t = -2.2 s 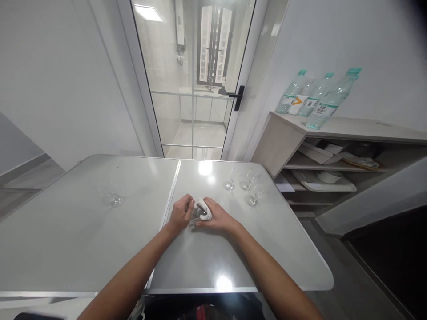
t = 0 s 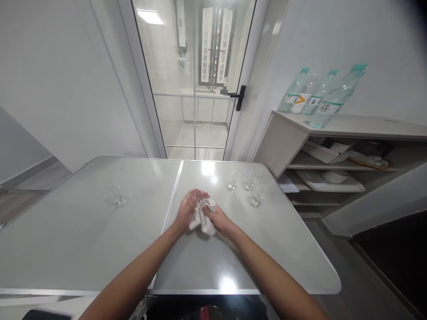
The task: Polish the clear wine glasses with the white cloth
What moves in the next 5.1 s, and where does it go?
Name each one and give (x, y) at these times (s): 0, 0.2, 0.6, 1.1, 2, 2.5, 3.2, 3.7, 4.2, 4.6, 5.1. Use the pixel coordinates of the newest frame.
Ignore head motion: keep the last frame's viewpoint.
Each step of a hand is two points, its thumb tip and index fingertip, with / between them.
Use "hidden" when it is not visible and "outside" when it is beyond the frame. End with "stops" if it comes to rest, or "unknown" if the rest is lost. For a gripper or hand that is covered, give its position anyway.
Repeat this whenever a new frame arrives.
white cloth: (203, 219) (203, 216) (205, 227) (208, 224) (213, 210) (202, 224) (202, 222) (226, 217) (213, 210) (207, 206) (199, 203)
clear wine glass: (199, 204) (199, 203) (198, 202) (200, 205) (196, 203) (196, 201) (200, 199) (236, 194) stops
left hand: (195, 197)/(198, 192) (195, 197)/(200, 192) (193, 195)/(201, 193) (193, 198)/(199, 192) (198, 204)/(191, 191) (204, 202)/(197, 190) (206, 204)/(195, 185) (194, 196)/(192, 188) (198, 197)/(199, 197) (201, 199)/(201, 200) (190, 191)/(184, 179)
right hand: (202, 206)/(200, 209) (199, 211)/(199, 200) (200, 216)/(199, 215) (200, 212)/(201, 217) (209, 205)/(212, 208) (208, 231)/(196, 215) (207, 227)/(200, 212) (231, 216)/(232, 205) (217, 212)/(215, 208) (211, 206)/(208, 191) (209, 203)/(205, 200)

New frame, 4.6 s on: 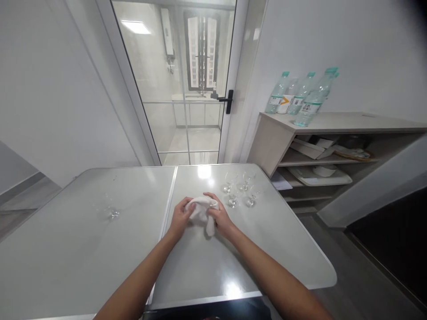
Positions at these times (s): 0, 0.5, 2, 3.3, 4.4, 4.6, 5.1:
white cloth: (204, 212) (195, 209) (205, 205) (204, 209) (207, 217) (200, 214) (198, 215)
clear wine glass: (109, 209) (109, 209) (106, 207) (199, 208) (197, 207) (195, 211) (194, 213)
left hand: (197, 205)/(197, 206) (185, 198)/(179, 186) (122, 204)/(99, 203) (200, 215)/(198, 204) (180, 203)/(180, 209) (179, 199)/(179, 208) (178, 199)/(179, 209)
right hand: (207, 211)/(203, 196) (205, 208)/(201, 205) (213, 199)/(213, 192) (203, 217)/(204, 193) (205, 208)/(208, 189) (200, 221)/(198, 201) (198, 223)/(196, 202)

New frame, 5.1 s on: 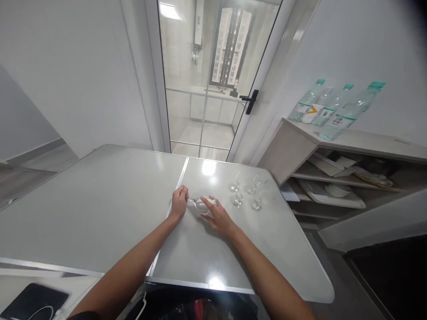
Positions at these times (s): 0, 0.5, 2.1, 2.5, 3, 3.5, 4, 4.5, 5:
white cloth: (205, 206) (207, 202) (210, 201) (221, 195) (218, 197) (214, 197) (214, 203) (219, 198) (219, 203)
clear wine glass: (200, 204) (203, 200) (205, 200) (213, 198) (211, 196) (208, 194) (214, 196) (221, 197) (223, 198)
left hand: (187, 188)/(187, 197) (189, 189)/(188, 196) (191, 191)/(189, 198) (205, 199)/(204, 204) (205, 198)/(203, 206) (202, 195)/(199, 205) (207, 201)/(203, 211) (211, 205)/(204, 210) (213, 207)/(206, 213)
right hand: (203, 213)/(205, 194) (206, 207)/(208, 190) (207, 207)/(209, 192) (222, 196)/(226, 187) (225, 195)/(222, 184) (224, 198)/(223, 183) (216, 204)/(220, 184) (220, 201)/(224, 190) (218, 205)/(220, 198)

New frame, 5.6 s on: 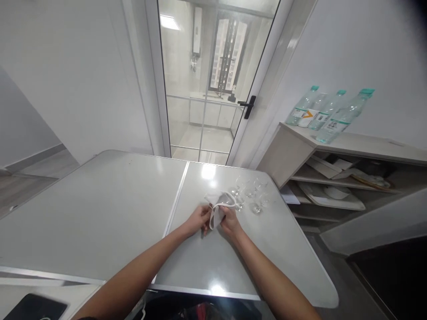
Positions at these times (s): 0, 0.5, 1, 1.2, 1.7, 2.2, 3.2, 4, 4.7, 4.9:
white cloth: (219, 207) (217, 208) (208, 222) (203, 219) (205, 224) (215, 225) (216, 205) (214, 211) (208, 218) (202, 224)
clear wine glass: (223, 201) (209, 200) (205, 205) (204, 202) (205, 204) (205, 205) (204, 201) (207, 211) (199, 198) (200, 198)
left hand: (215, 213)/(213, 217) (202, 199)/(201, 192) (204, 201)/(205, 195) (206, 201)/(205, 194) (204, 200)/(205, 194) (201, 201)/(208, 195) (194, 196)/(195, 186) (212, 223)/(209, 201) (206, 202)/(200, 188) (206, 202)/(201, 188)
right hand: (219, 206)/(218, 205) (217, 200)/(216, 205) (202, 217)/(202, 216) (202, 212)/(203, 213) (203, 214)/(204, 218) (204, 216)/(204, 224) (221, 198)/(218, 199) (213, 206)/(213, 201) (210, 225)/(201, 211) (208, 230)/(194, 211)

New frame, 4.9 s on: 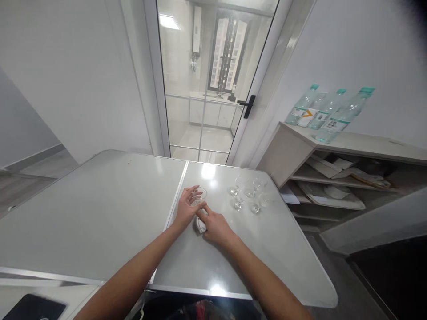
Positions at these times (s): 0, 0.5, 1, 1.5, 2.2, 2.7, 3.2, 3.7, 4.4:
white cloth: (201, 224) (211, 212) (218, 206) (202, 234) (203, 232) (203, 231) (204, 232) (209, 213) (209, 213)
clear wine glass: (199, 198) (214, 194) (222, 190) stops
left hand: (205, 202)/(200, 187) (198, 196)/(197, 188) (201, 197)/(205, 199) (205, 202)/(199, 213) (204, 202)/(199, 213) (204, 202)/(199, 213) (204, 200)/(200, 213) (211, 211)/(211, 204) (205, 199)/(203, 205)
right hand: (207, 230)/(193, 211) (218, 219)/(210, 203) (225, 214)/(218, 199) (208, 238)/(208, 235) (209, 237)/(208, 233) (209, 236)/(208, 233) (209, 237)/(208, 234) (205, 217)/(209, 208) (257, 180)/(256, 177)

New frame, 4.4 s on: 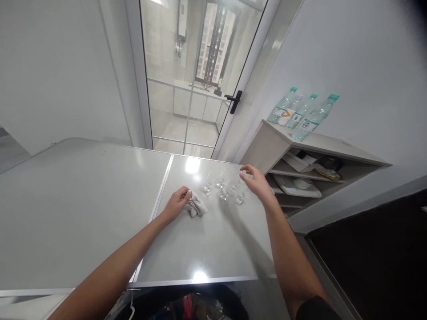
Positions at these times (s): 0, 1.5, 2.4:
white cloth: (195, 206) (196, 206) (197, 218)
clear wine glass: (242, 193) (236, 189) (233, 194)
left hand: (192, 193)/(189, 199) (193, 193)/(189, 200) (198, 203)/(194, 208)
right hand: (241, 174)/(240, 171) (230, 177)/(224, 170) (226, 179)/(218, 180)

